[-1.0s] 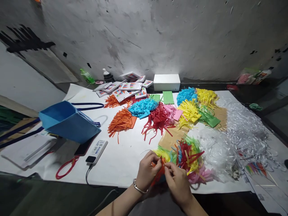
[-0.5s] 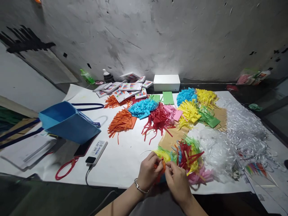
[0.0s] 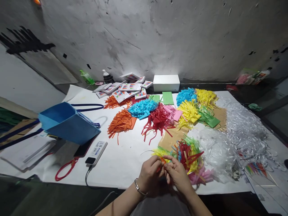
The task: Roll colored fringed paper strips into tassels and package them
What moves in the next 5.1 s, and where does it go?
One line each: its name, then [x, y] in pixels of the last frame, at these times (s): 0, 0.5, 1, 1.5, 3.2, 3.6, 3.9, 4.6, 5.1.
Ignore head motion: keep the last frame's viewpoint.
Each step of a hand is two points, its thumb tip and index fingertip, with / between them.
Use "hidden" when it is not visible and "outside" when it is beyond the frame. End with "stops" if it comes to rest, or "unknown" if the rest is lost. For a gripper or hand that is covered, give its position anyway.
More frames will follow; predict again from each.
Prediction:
multicolored paper tassel bunch: [182, 161] [183, 161] [185, 159] [208, 155] [194, 149] [197, 156] [197, 156] [194, 159] [172, 155]
thin white ribbon: hidden hidden [148, 146] hidden [142, 147] [160, 156] [154, 159] [146, 158] [192, 149]
left hand: [163, 164]/[163, 168] [164, 161]/[164, 165] [124, 135]/[120, 139] unknown
right hand: [164, 163]/[162, 158] [164, 167]/[163, 170] [196, 153]/[191, 151] [220, 146]/[215, 145] [190, 146]/[191, 148] [150, 164]/[151, 167] [161, 162]/[162, 167] [181, 205]/[176, 199] [189, 172]/[185, 174]

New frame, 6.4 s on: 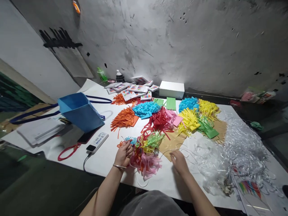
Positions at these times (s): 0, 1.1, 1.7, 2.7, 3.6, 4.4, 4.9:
multicolored paper tassel bunch: [145, 154] [154, 162] [153, 169] [162, 161] [155, 169] [155, 168] [157, 173]
thin white ribbon: [170, 151] hidden hidden hidden [170, 162] hidden hidden
left hand: [131, 141]/[132, 141] [145, 144]/[145, 147] [146, 149]/[146, 152] [169, 181]/[172, 182] [150, 150]/[150, 153] [161, 154]/[160, 157] [160, 160]/[161, 164]
right hand: [172, 155]/[169, 155] [167, 148]/[169, 152] [174, 158]/[175, 162] [167, 182]/[170, 191] [191, 173]/[192, 183] [163, 155]/[161, 158] [164, 168]/[165, 156]

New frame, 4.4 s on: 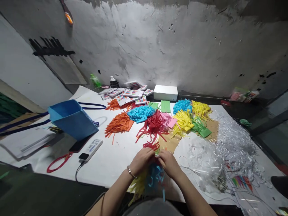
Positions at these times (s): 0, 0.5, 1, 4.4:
multicolored paper tassel bunch: [151, 171] [152, 175] [160, 180] [135, 156]
left hand: [155, 156]/[154, 159] [155, 162]/[155, 166] [160, 171]/[161, 150] [139, 164]/[143, 156]
right hand: [157, 156]/[156, 160] [158, 169]/[159, 158] [161, 169]/[159, 163] [148, 167]/[150, 171]

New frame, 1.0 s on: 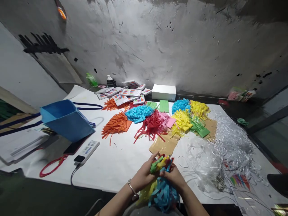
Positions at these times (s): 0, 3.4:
multicolored paper tassel bunch: [160, 183] [133, 159]
left hand: [159, 174]/[160, 152] [137, 167]/[141, 158]
right hand: [160, 171]/[158, 165] [147, 170]/[149, 173]

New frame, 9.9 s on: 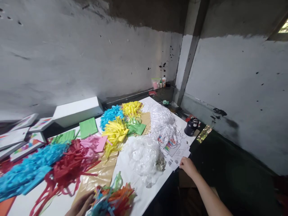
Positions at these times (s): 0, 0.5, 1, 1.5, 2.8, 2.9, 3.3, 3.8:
multicolored paper tassel bunch: hidden hidden [105, 209] outside stops
flat printed packaging box: [176, 150] [179, 140] [174, 160] hidden hidden hidden hidden hidden
right hand: [182, 164]/[181, 167] [192, 141]/[191, 139] [185, 143]/[184, 139] unknown

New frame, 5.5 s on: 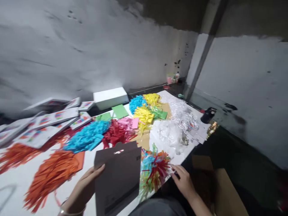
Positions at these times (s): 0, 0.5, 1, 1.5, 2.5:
flat printed packaging box: hidden [96, 163] outside [108, 199] [111, 181]
right hand: [173, 173]/[172, 165] [98, 201]/[86, 187] [103, 174]/[90, 173] [123, 161]/[118, 163] [147, 167]/[148, 157]

